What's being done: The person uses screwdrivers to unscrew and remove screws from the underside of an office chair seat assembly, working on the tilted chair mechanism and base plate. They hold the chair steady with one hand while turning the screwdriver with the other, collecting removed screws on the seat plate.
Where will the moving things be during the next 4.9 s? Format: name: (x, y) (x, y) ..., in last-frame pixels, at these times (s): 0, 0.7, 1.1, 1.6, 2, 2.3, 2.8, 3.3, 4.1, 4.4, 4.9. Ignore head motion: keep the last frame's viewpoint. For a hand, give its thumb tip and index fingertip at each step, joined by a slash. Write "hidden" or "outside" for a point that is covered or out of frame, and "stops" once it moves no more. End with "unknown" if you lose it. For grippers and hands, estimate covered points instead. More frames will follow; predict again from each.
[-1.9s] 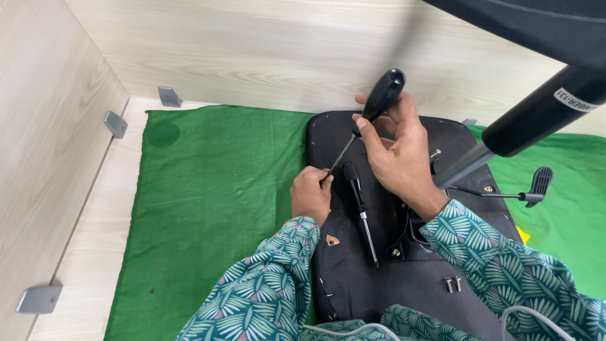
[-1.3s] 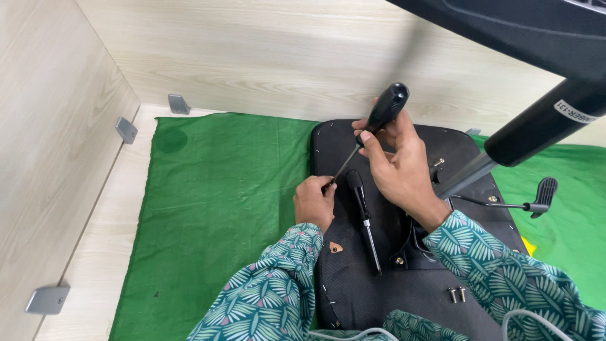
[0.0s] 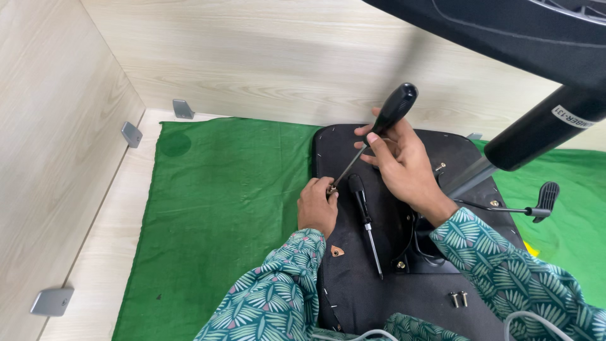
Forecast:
large black-handled screwdriver: (380, 128) (374, 133) (375, 136) (372, 135) (387, 145) (386, 143) (377, 143) (367, 137) (362, 140) (369, 148) (369, 143)
right hand: (372, 137)/(374, 111) (353, 143)/(369, 133) (357, 140)/(369, 124) (356, 148)/(358, 136) (361, 147)/(381, 150) (361, 144)/(374, 146) (352, 151)/(366, 145) (351, 148)/(358, 124) (346, 153)/(354, 142) (344, 155)/(362, 148) (355, 152)/(355, 136)

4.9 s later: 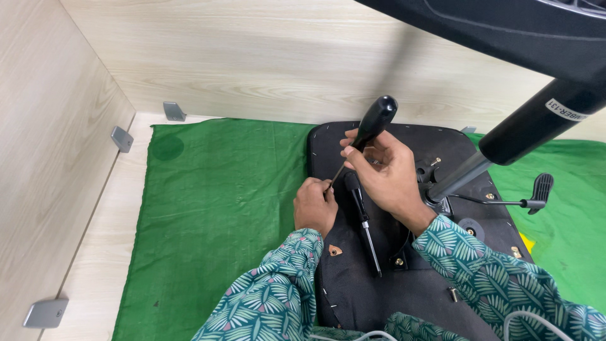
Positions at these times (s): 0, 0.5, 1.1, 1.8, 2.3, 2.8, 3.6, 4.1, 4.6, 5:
large black-handled screwdriver: (363, 138) (358, 139) (362, 145) (377, 132) (355, 183) (349, 188) (365, 132) (375, 140) stops
left hand: (329, 187)/(330, 183) (332, 186)/(330, 183) (330, 187)/(330, 184) (333, 189)/(329, 184) (329, 187)/(328, 184) (331, 192)/(329, 182) (326, 186)/(327, 178) (330, 200)/(327, 181) (332, 190)/(329, 183) (331, 186)/(330, 184)
right hand: (348, 149)/(348, 133) (341, 151)/(346, 138) (339, 153)/(353, 144) (363, 135)/(363, 141) (337, 186)/(340, 187) (332, 195)/(336, 195) (357, 126)/(349, 136) (364, 138)/(360, 137) stops

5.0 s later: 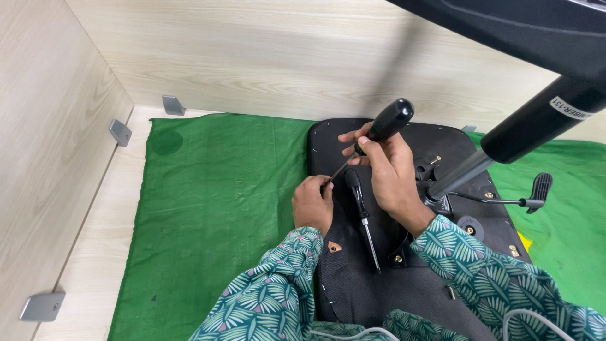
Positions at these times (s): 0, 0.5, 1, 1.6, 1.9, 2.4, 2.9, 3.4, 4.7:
large black-handled screwdriver: (372, 136) (370, 130) (367, 125) (361, 122) (364, 125) (368, 122) (362, 126) (363, 129) (372, 134)
right hand: (365, 139)/(357, 135) (360, 131)/(354, 128) (354, 133)/(350, 119) (345, 132)/(352, 121) (350, 134)/(354, 121) (353, 132)/(356, 119) (343, 137)/(353, 128) (343, 141)/(354, 130) (344, 141)/(367, 137)

